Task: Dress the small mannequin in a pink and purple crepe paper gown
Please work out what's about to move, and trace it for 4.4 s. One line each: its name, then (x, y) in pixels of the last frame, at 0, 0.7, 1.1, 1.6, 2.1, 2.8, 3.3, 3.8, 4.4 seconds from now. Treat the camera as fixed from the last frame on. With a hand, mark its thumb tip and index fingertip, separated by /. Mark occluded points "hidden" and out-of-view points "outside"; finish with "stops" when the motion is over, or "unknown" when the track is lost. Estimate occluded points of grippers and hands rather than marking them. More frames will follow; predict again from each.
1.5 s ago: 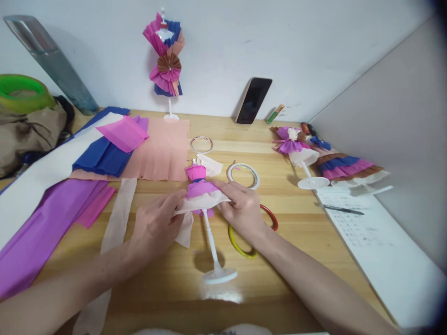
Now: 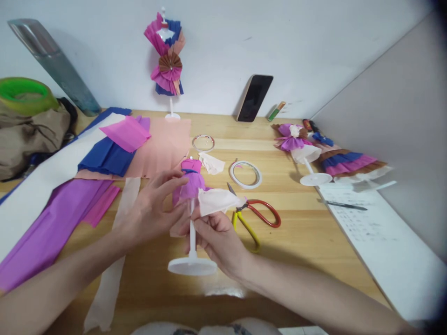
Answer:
left hand: (182, 199)/(191, 182) (201, 185)/(200, 194) (206, 177)/(207, 185) (204, 184)/(220, 175) (208, 183)/(211, 186) (206, 180)/(209, 184) (203, 181)/(211, 176) (197, 209)/(204, 210) (183, 198)/(202, 198)
right hand: (193, 220)/(187, 230) (220, 238)/(237, 251) (228, 196)/(228, 176) (228, 197)/(227, 199) (222, 220)/(208, 216) (209, 244)/(202, 222) (205, 193)/(204, 184) (208, 191)/(211, 196) (206, 190)/(204, 190)

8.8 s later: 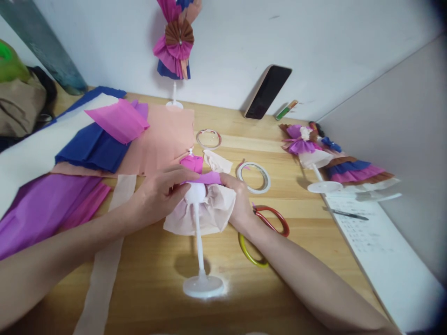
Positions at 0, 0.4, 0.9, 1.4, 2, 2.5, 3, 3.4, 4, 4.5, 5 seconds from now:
left hand: (189, 183)/(204, 182) (208, 220)/(210, 202) (191, 183)/(202, 190) (202, 188)/(209, 183) (194, 204)/(195, 205) (191, 200)/(194, 201) (190, 204)/(199, 200) (188, 201)/(198, 194) (185, 198)/(195, 194) (185, 199)/(195, 192) (181, 199)/(193, 194)
right hand: (210, 188)/(206, 188) (207, 192)/(204, 189) (211, 190)/(210, 192) (208, 191)/(206, 188) (209, 184)/(211, 191) (214, 178)/(215, 189) (208, 179)/(216, 190) (207, 180)/(213, 194) (205, 183)/(202, 191) (205, 180)/(206, 189) (205, 179)/(207, 189)

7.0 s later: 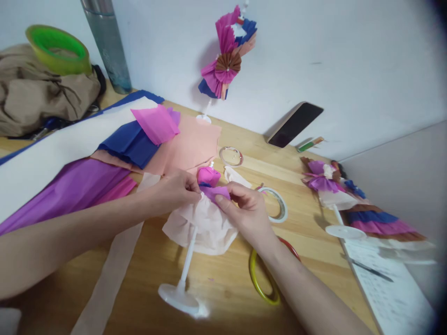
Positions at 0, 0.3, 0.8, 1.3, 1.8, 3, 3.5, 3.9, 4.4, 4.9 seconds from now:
small mannequin in pink, purple and white paper gown: (201, 210) (199, 210) (201, 212) (199, 211) (208, 214) (209, 218) (210, 217) (215, 217) (212, 218) (212, 220)
left hand: (197, 198)/(193, 203) (196, 196)/(187, 199) (204, 199)/(186, 201) (197, 186)/(181, 196) (197, 188)/(195, 194) (206, 201)/(209, 205) (208, 213)/(205, 216) (215, 232)/(214, 229) (210, 220)/(216, 224) (205, 212)/(208, 219)
right hand: (215, 197)/(213, 201) (209, 197)/(204, 198) (208, 201)/(203, 202) (200, 225)/(192, 214) (234, 202)/(222, 207) (235, 258)/(233, 268) (228, 252)/(221, 250) (246, 241)/(239, 241) (239, 227)/(235, 236) (239, 227)/(238, 237)

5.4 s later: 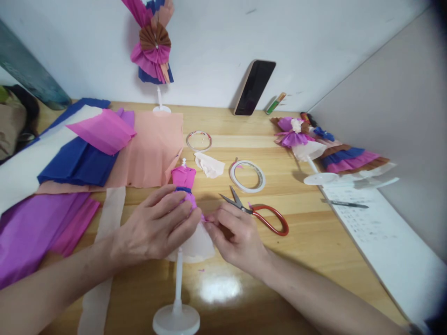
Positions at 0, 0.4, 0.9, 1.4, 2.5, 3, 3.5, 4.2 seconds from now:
small mannequin in pink, purple and white paper gown: (182, 219) (185, 226) (182, 231) (182, 236) (181, 177) (170, 170) (171, 165) (182, 170)
left hand: (186, 222)/(197, 216) (186, 236)/(198, 226) (179, 243)/(189, 229) (170, 301)/(176, 281) (144, 193)/(159, 202) (162, 132)/(172, 131) (153, 125)/(162, 133) (175, 188)/(177, 149)
right hand: (211, 223)/(208, 227) (216, 243)/(196, 222) (181, 327)/(178, 325) outside/(179, 329) (171, 269)/(188, 258) (196, 227)/(201, 228) (229, 194)/(230, 195) (262, 187)/(255, 205)

